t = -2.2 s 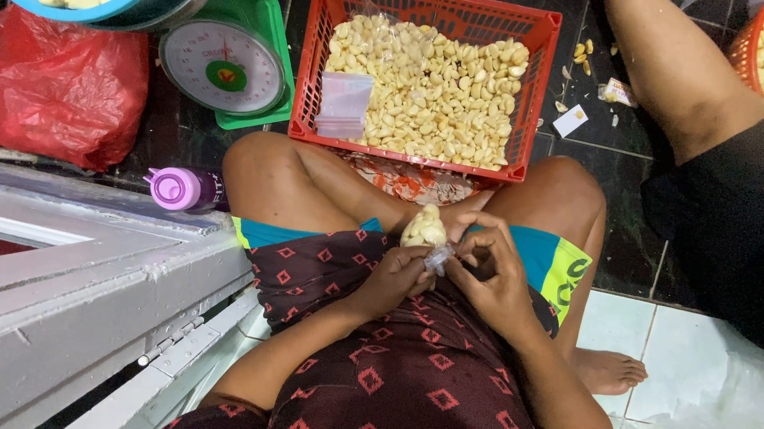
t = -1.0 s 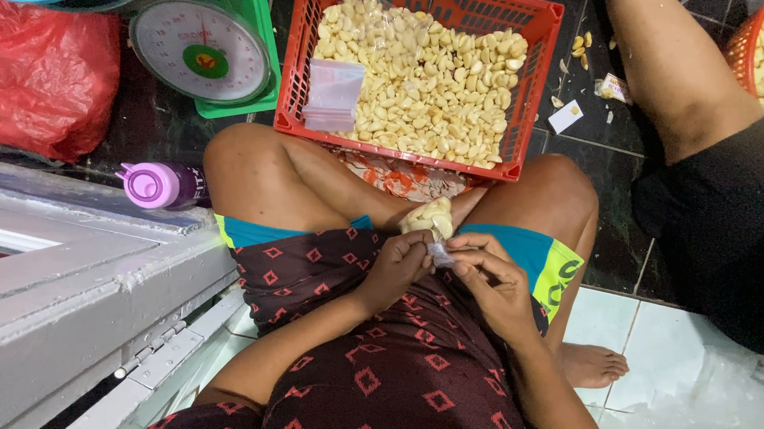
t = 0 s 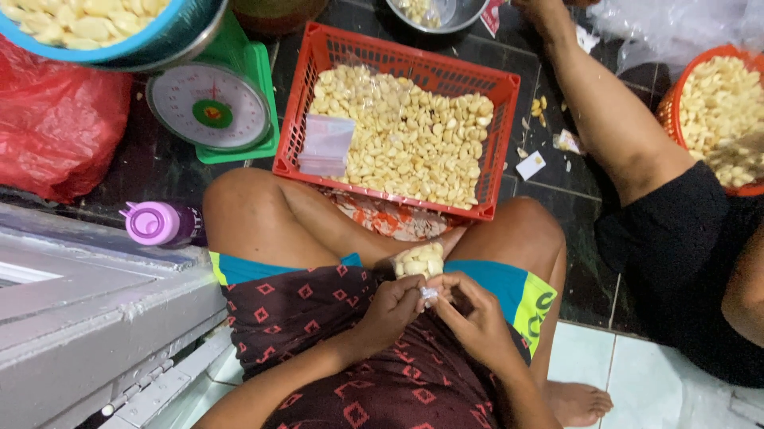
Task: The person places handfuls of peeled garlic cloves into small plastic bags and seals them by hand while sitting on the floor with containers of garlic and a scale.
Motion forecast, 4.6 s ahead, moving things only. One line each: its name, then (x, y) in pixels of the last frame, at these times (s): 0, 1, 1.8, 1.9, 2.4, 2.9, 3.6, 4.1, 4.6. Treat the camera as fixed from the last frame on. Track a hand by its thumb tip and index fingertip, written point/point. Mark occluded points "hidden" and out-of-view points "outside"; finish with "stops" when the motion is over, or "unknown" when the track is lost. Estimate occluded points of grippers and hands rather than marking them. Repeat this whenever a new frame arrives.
small plastic bag of garlic cloves: (419, 263) (411, 266) (418, 279) (415, 266) (404, 216) (408, 248) (387, 258) (427, 272) (426, 299)
left hand: (419, 296)/(424, 306) (418, 291)/(421, 308) (414, 288)/(436, 260) (410, 273)/(429, 245) (413, 242)/(423, 234) (415, 265)/(418, 269) (393, 276)/(396, 280) (423, 298)/(434, 301) (412, 314)/(426, 321)
right hand: (433, 303)/(426, 289) (429, 305)/(436, 286) (440, 290)/(437, 275) (433, 275)/(433, 260) (423, 226)/(420, 213) (440, 260)/(431, 246) (480, 297)/(471, 312) (406, 287)/(398, 288) (454, 289)/(443, 284)

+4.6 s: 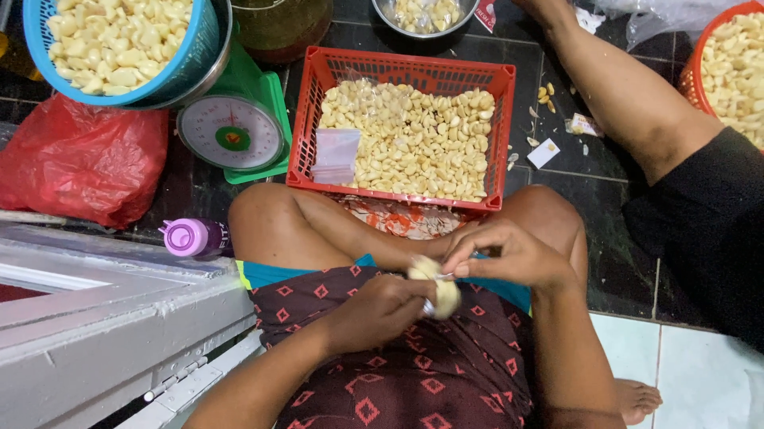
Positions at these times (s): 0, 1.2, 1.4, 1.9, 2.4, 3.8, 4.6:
small plastic bag of garlic cloves: (433, 287) (415, 251) (416, 253) (423, 261) (430, 263) (420, 257) (424, 255)
left hand: (419, 302)/(435, 308) (420, 287)/(432, 295) (425, 287)/(431, 300) (419, 298)/(430, 310) (428, 300)/(440, 306) (417, 282)/(431, 296) (417, 289)/(428, 295)
right hand: (462, 276)/(450, 272) (433, 294)/(441, 286) (441, 294)/(455, 286) (443, 309)/(455, 301) (447, 292)/(449, 290) (431, 290)/(436, 284) (432, 296)/(434, 278)

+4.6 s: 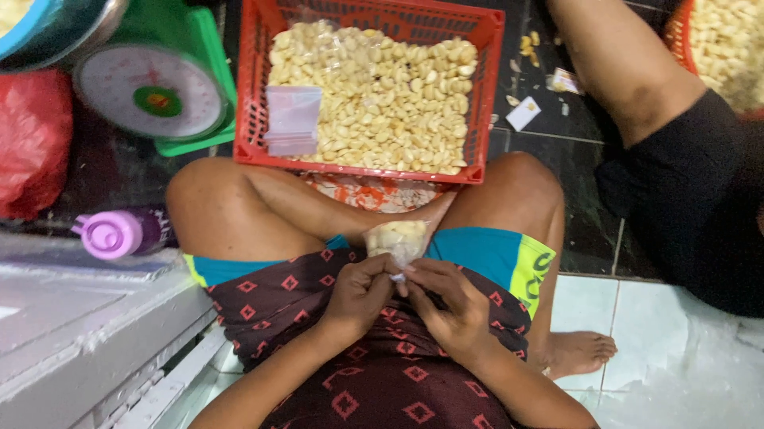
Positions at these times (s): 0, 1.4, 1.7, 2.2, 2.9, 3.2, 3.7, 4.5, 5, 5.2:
small plastic bag of garlic cloves: (398, 242) (395, 254) (401, 270) (399, 264) (424, 236) (440, 168) outside outside stops
folded stack of small plastic bags: (292, 119) (292, 119) (292, 119) (292, 119) (292, 119) (292, 119) (292, 119) (275, 129) (286, 116) (340, 110)
left hand: (390, 278)/(403, 285) (394, 294)/(418, 280) (389, 303)/(418, 291) (406, 294)/(417, 277) (383, 278)/(387, 231) (372, 272)/(382, 257) (355, 243)/(367, 238) (356, 245)/(369, 243) (359, 239)/(371, 239) (357, 238)/(374, 236)
right hand: (408, 289)/(410, 271) (409, 289)/(414, 276) (421, 299)/(422, 290) (426, 294)/(427, 274) (454, 240)/(468, 220) (464, 149)/(470, 130) outside (287, 147)/(271, 98) (303, 121)/(301, 116) (375, 122)/(372, 106)

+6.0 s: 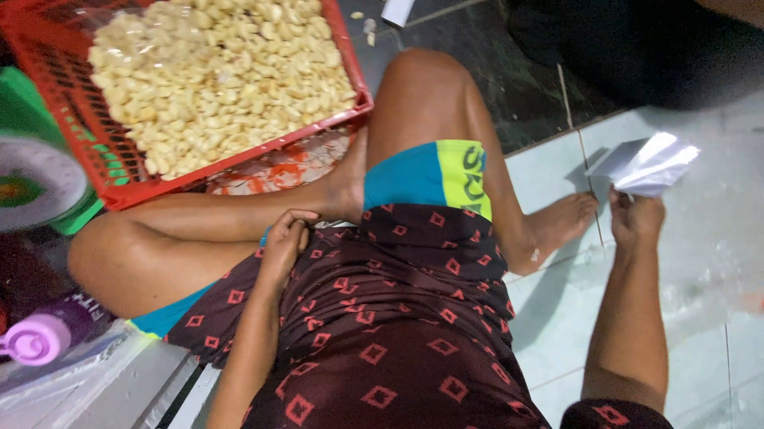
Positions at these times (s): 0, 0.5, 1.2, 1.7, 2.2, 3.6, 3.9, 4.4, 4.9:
folded stack of small plastic bags: (646, 164) (472, 204) (467, 187) (521, 138) (459, 172) (412, 193) (391, 187) (424, 214) (425, 214)
left hand: (301, 222)/(315, 217) (298, 227)/(313, 220) (302, 226)/(316, 217) (305, 224)/(320, 216) (308, 224)/(320, 214) (327, 226)/(344, 220) (351, 231)/(367, 230) (373, 234)/(387, 227) (384, 232)/(395, 214)
right hand: (634, 180)/(638, 169) (509, 207)/(497, 192) (533, 136)/(486, 153) (520, 163)/(537, 151) (468, 221)/(472, 211) (423, 207)/(422, 198) (429, 212)/(421, 208) (448, 230)/(439, 221) (427, 222)/(428, 154)

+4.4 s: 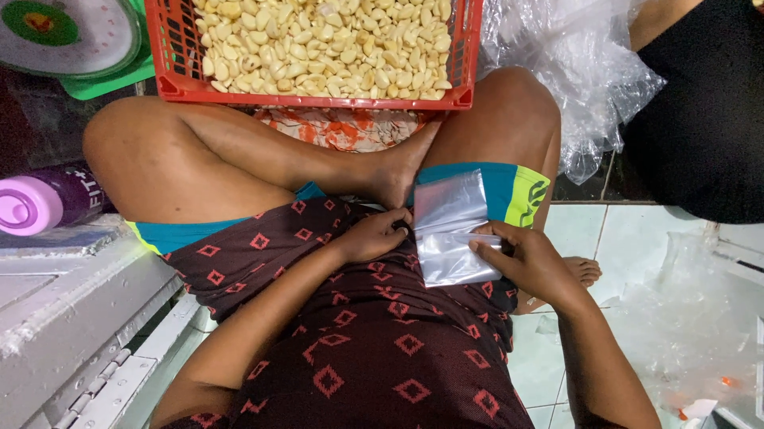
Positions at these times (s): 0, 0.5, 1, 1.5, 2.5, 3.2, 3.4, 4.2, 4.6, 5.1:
folded stack of small plastic bags: (455, 228) (455, 228) (453, 228) (397, 204) (343, 137) stops
long clear plastic bag: hidden hidden hidden hidden hidden (326, 245) (327, 244) (330, 228) (299, 237) (366, 73)
small metal blade: hidden hidden hidden hidden (362, 206) (368, 211) (364, 211) (355, 211) (338, 218) (361, 213)
left hand: (400, 227)/(413, 225) (414, 230)/(425, 217) (400, 226)/(419, 227) (343, 214)/(358, 184) (337, 203)/(352, 196) (347, 214)/(359, 197) (349, 213)/(359, 205) (339, 206)/(359, 199) (302, 221)/(330, 208) (345, 216)/(361, 209)
right hand: (486, 253)/(479, 241) (467, 238)/(497, 175) (469, 244)/(511, 164) (426, 195)/(417, 204) (507, 32)/outside (335, 321)/(327, 300) (337, 307)/(324, 286) (380, 168)/(386, 162) (377, 179)/(377, 162) (450, 168)/(436, 113)

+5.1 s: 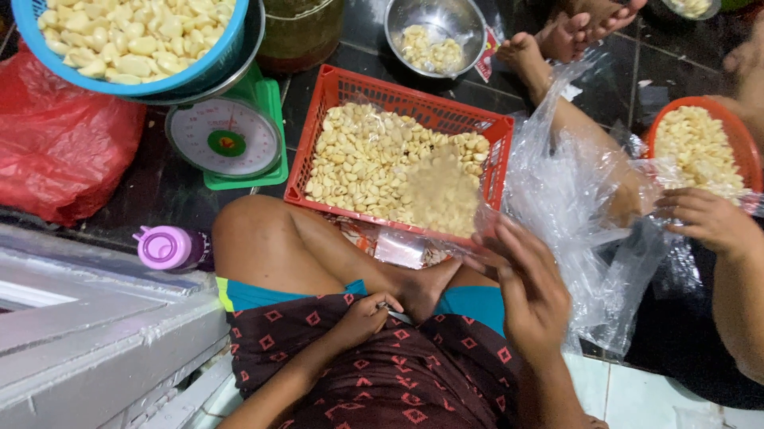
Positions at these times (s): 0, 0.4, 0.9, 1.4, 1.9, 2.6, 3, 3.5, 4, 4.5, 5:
folded stack of small plastic bags: (401, 248) (401, 248) (401, 248) (401, 248) (401, 248) (401, 248) (401, 248) (401, 248) (393, 256) (406, 274) (620, 175)
long clear plastic bag: (460, 209) (399, 260) (391, 225) (391, 225) (337, 202) (363, 185) (374, 176) (370, 165) (370, 176) (358, 175) (353, 171)
left hand: (385, 313)/(400, 309) (384, 314)/(393, 307) (370, 305)/(376, 288) (365, 300)/(365, 277) (341, 251)/(343, 242) (388, 216)/(389, 193) (398, 210)/(395, 184) (374, 211)/(375, 183) (375, 232)/(374, 203) (362, 233)/(359, 200) (353, 229)/(348, 196)
right hand: (508, 271)/(502, 236) (618, 247)/(601, 233) (369, 318)/(354, 287) (337, 327)/(333, 276) (365, 234)/(357, 209) (402, 220)/(413, 181) (412, 219)/(418, 214) (435, 259)/(431, 260) (391, 247)/(411, 242) (419, 271)/(422, 263) (614, 196)/(615, 193)

